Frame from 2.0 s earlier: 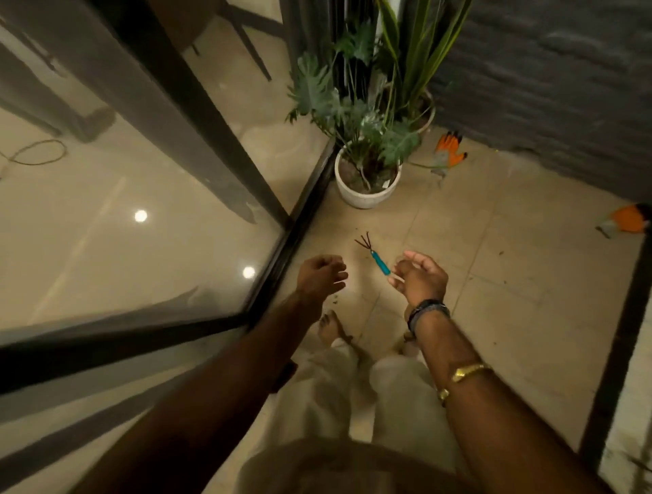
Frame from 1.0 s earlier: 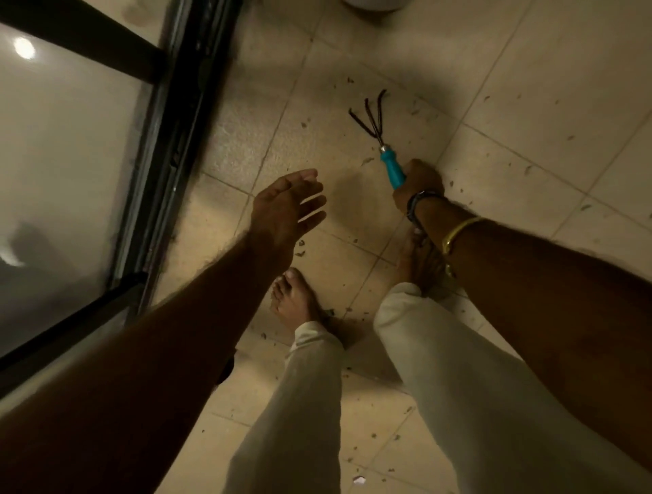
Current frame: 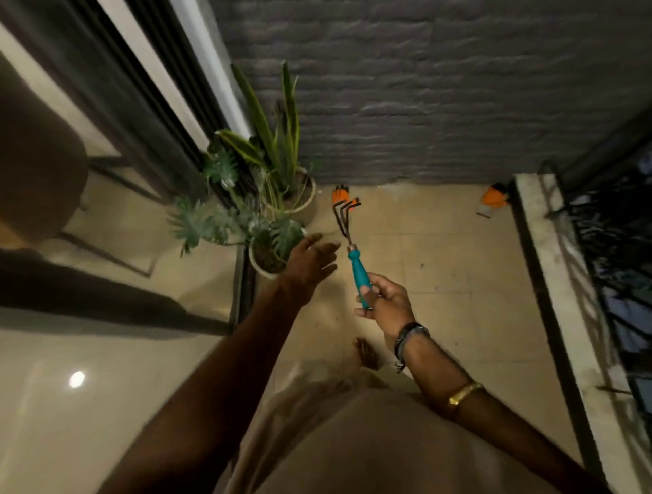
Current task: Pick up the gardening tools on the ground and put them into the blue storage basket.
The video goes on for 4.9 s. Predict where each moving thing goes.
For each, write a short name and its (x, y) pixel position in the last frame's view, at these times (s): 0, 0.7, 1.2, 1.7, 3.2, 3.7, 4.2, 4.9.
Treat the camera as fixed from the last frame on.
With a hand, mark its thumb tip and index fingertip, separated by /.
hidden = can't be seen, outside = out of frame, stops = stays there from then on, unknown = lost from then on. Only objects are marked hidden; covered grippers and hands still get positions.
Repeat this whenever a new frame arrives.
teal-handled three-prong hand rake: (354, 253) (523, 381) outside outside hidden hidden outside hidden
left hand: (330, 250)/(325, 239) (481, 330)/(502, 302) outside outside unknown
right hand: (364, 288)/(363, 275) (561, 451)/(574, 437) outside unknown

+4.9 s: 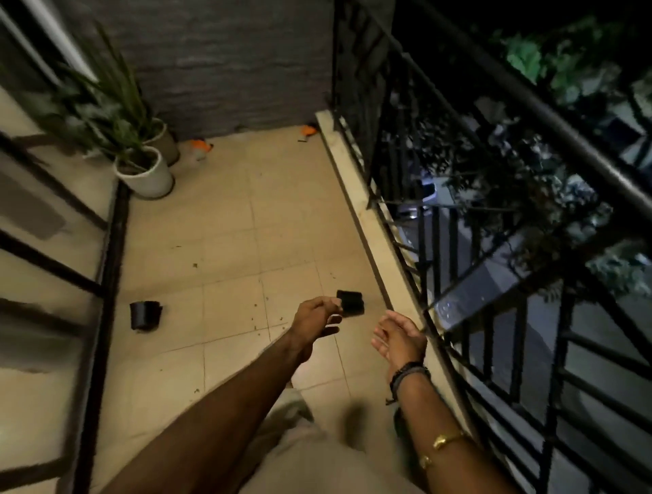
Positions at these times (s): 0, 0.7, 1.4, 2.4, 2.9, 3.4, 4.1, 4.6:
orange and grey gardening glove: (308, 131) (308, 131) (308, 131) (308, 131) (308, 131) (294, 151) (201, 149) (202, 169)
left hand: (337, 306)/(343, 308) (225, 181)/(229, 178) (242, 71)/(245, 72) (273, 76)/(276, 81) unknown
right hand: (382, 322)/(384, 314) (270, 176)/(271, 172) (272, 68)/(272, 67) (290, 79)/(291, 80) unknown

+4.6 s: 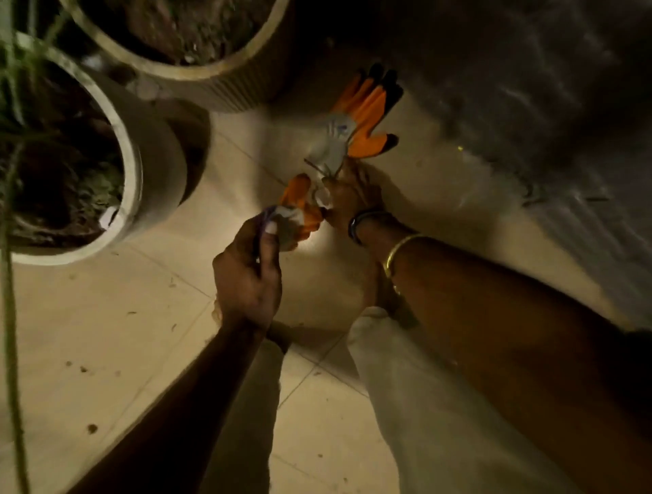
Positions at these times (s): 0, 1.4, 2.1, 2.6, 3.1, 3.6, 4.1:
orange and grey gardening glove: (295, 212) hidden hidden hidden hidden hidden outside

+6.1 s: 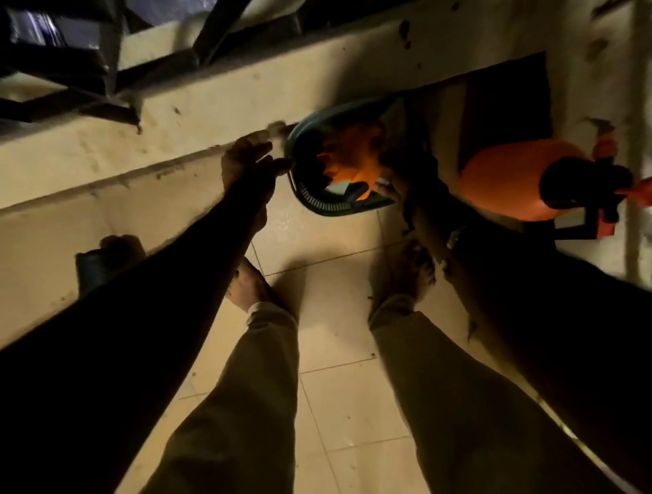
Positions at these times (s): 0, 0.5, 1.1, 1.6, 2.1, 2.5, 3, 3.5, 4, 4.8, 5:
small black plastic pot: (105, 270) (105, 270) (105, 270) (105, 270) (105, 270) (105, 270) (110, 285) outside outside outside outside

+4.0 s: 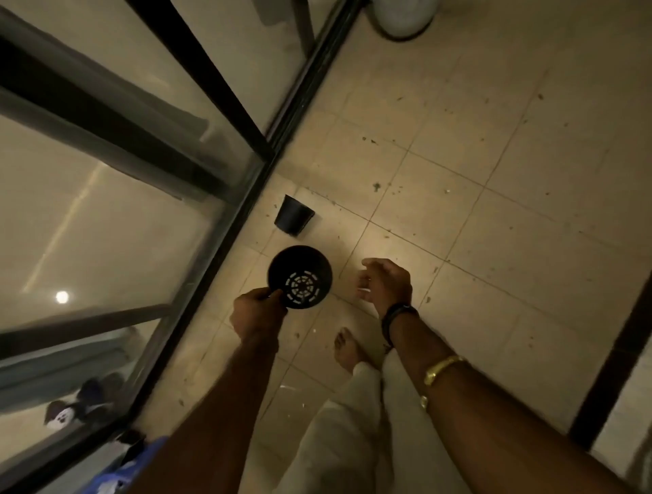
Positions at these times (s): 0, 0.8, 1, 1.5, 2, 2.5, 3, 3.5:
small black plastic pot: (300, 277) (253, 223) (251, 225) (251, 207) (251, 87) (340, 16) (598, 272) outside
small black plastic pot: (293, 216) (293, 214) (299, 221) (309, 193) (407, 85) (537, 163) outside outside
left hand: (279, 290)/(275, 291) (240, 230)/(235, 231) (236, 231)/(231, 231) (231, 213)/(223, 213) (174, 61)/(204, 81) outside (541, 235)/(525, 209) outside
right hand: (366, 264)/(360, 263) (295, 206)/(296, 204) (293, 213)/(299, 210) (296, 189)/(297, 192) (384, 100)/(389, 81) (482, 216)/(537, 242) outside outside

